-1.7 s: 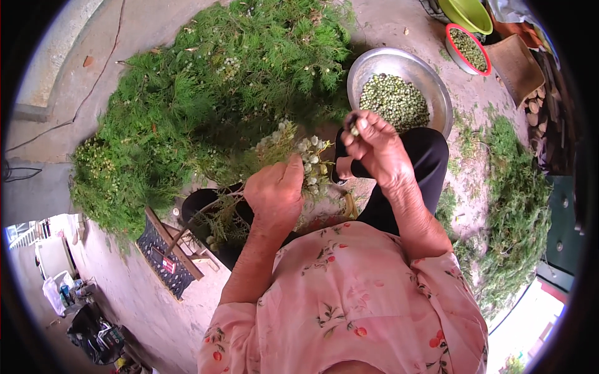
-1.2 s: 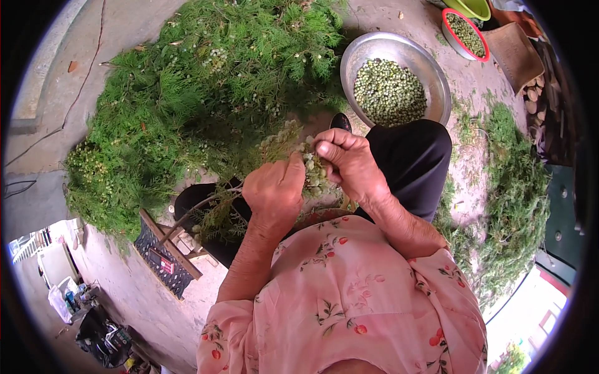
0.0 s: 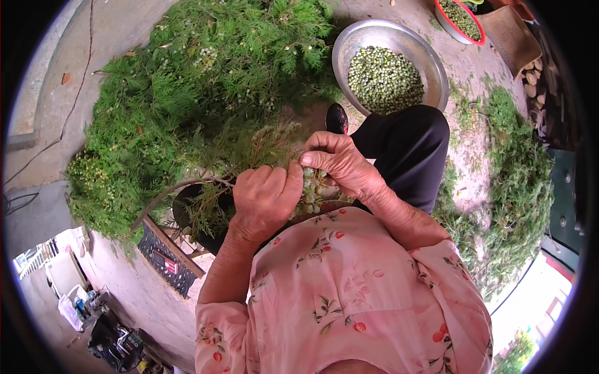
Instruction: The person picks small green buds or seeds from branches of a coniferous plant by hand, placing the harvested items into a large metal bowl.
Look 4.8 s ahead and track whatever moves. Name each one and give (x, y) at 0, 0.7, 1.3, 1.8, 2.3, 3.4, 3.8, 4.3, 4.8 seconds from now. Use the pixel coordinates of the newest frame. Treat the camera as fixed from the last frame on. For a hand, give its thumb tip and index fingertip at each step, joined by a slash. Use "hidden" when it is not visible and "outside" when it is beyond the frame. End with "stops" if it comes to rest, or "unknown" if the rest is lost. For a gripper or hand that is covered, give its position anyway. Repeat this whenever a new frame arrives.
left hand: (291, 181)/(293, 165) (279, 181)/(280, 163) (283, 168)/(288, 146) (291, 171)/(293, 155) (280, 164)/(284, 149) (302, 189)/(289, 156) (303, 189)/(293, 150) (286, 155)/(287, 140) (287, 143)/(286, 139)
right hand: (303, 155)/(308, 159) (345, 120)/(344, 127) (410, 57)/(404, 52) (308, 159)/(305, 150) (326, 167)/(322, 144) (339, 140)/(331, 131) (352, 115)/(339, 122) (295, 169)/(299, 152) (374, 105)/(357, 109)

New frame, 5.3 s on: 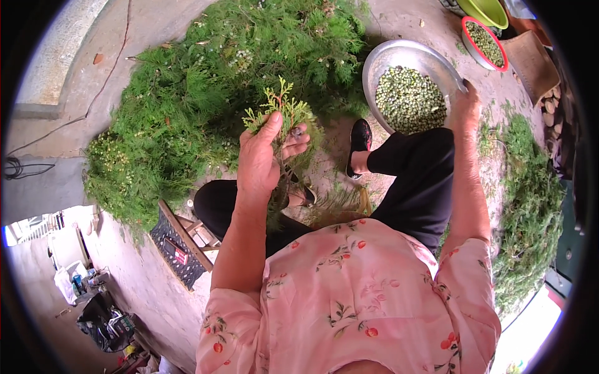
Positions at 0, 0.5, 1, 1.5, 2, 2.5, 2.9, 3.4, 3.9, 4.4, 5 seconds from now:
conifer branch with green buds: (288, 154) (308, 161) (306, 150) (310, 138) (340, 121) (342, 119) (341, 121) (336, 120) (337, 106) (336, 127) (330, 140)
left hand: (279, 113)/(288, 117) (289, 112)/(290, 118) (253, 115)/(253, 103) (245, 94)/(272, 91) (290, 149)/(303, 151) (302, 158)/(305, 154) (294, 154)/(299, 154) (282, 146)/(289, 148) (249, 146)/(256, 150) (312, 126)/(295, 114) (319, 141)/(302, 134)
right hand: (456, 90)/(463, 80) (326, 134)/(328, 126) (357, 137)/(351, 136) (316, 113)/(315, 111) (353, 92)/(354, 94) (359, 91)/(354, 92) (358, 89)/(355, 92) (356, 96)/(363, 103) (341, 105)/(353, 116) (319, 136)/(339, 143) (317, 149)/(334, 149)

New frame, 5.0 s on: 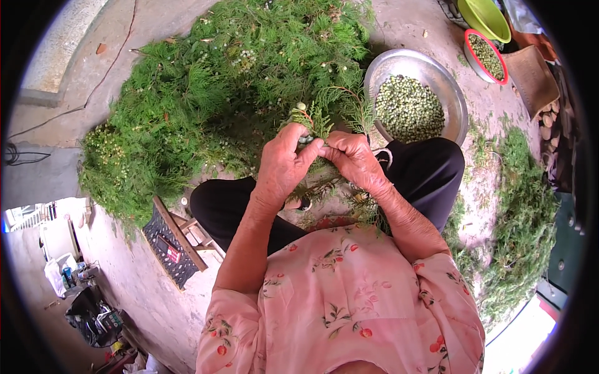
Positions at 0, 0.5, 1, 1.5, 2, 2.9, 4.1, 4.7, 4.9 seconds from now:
conifer branch with green buds: (332, 145) (331, 151) (330, 158) (341, 154) (346, 141) (284, 78) (281, 98) (312, 80) (316, 71)
left hand: (322, 145)/(305, 137) (270, 120)/(281, 124) (297, 119)/(297, 129) (277, 80)/(295, 85) (292, 83)/(289, 76) (254, 57)/(254, 58) (251, 72)/(246, 68) (291, 60)/(288, 60) (294, 54)/(292, 56)
right hand: (319, 152)/(336, 154) (326, 154)/(346, 155) (325, 164)/(340, 160) (330, 155)/(346, 158) (347, 140)/(360, 151) (427, 87)/(427, 81) (403, 95)/(403, 95) (415, 104)/(415, 104) (432, 103)/(430, 103)

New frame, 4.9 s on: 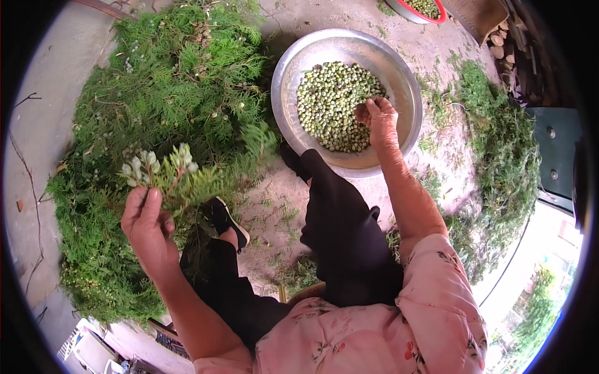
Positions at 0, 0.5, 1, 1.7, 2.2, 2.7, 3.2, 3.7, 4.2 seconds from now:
conifer branch with green buds: (192, 187) (147, 207) (158, 199) (163, 225) (167, 223) (155, 229) (156, 229) (142, 243) (153, 235)
left hand: (152, 189)/(153, 187) (125, 204)/(123, 197) (138, 191)/(133, 176) (136, 196)/(135, 183) (139, 189)/(142, 184) (121, 192)/(138, 191) (119, 206)/(128, 197) (118, 226)/(120, 203) (128, 211)/(136, 204)
right hand: (369, 100)/(365, 99) (249, 130)/(242, 131) (131, 135)/(125, 131) (134, 161)/(133, 167) (123, 170)/(116, 158) (120, 176)/(118, 158) (121, 158)/(118, 152) (104, 186)/(104, 163) (119, 148)/(113, 150)

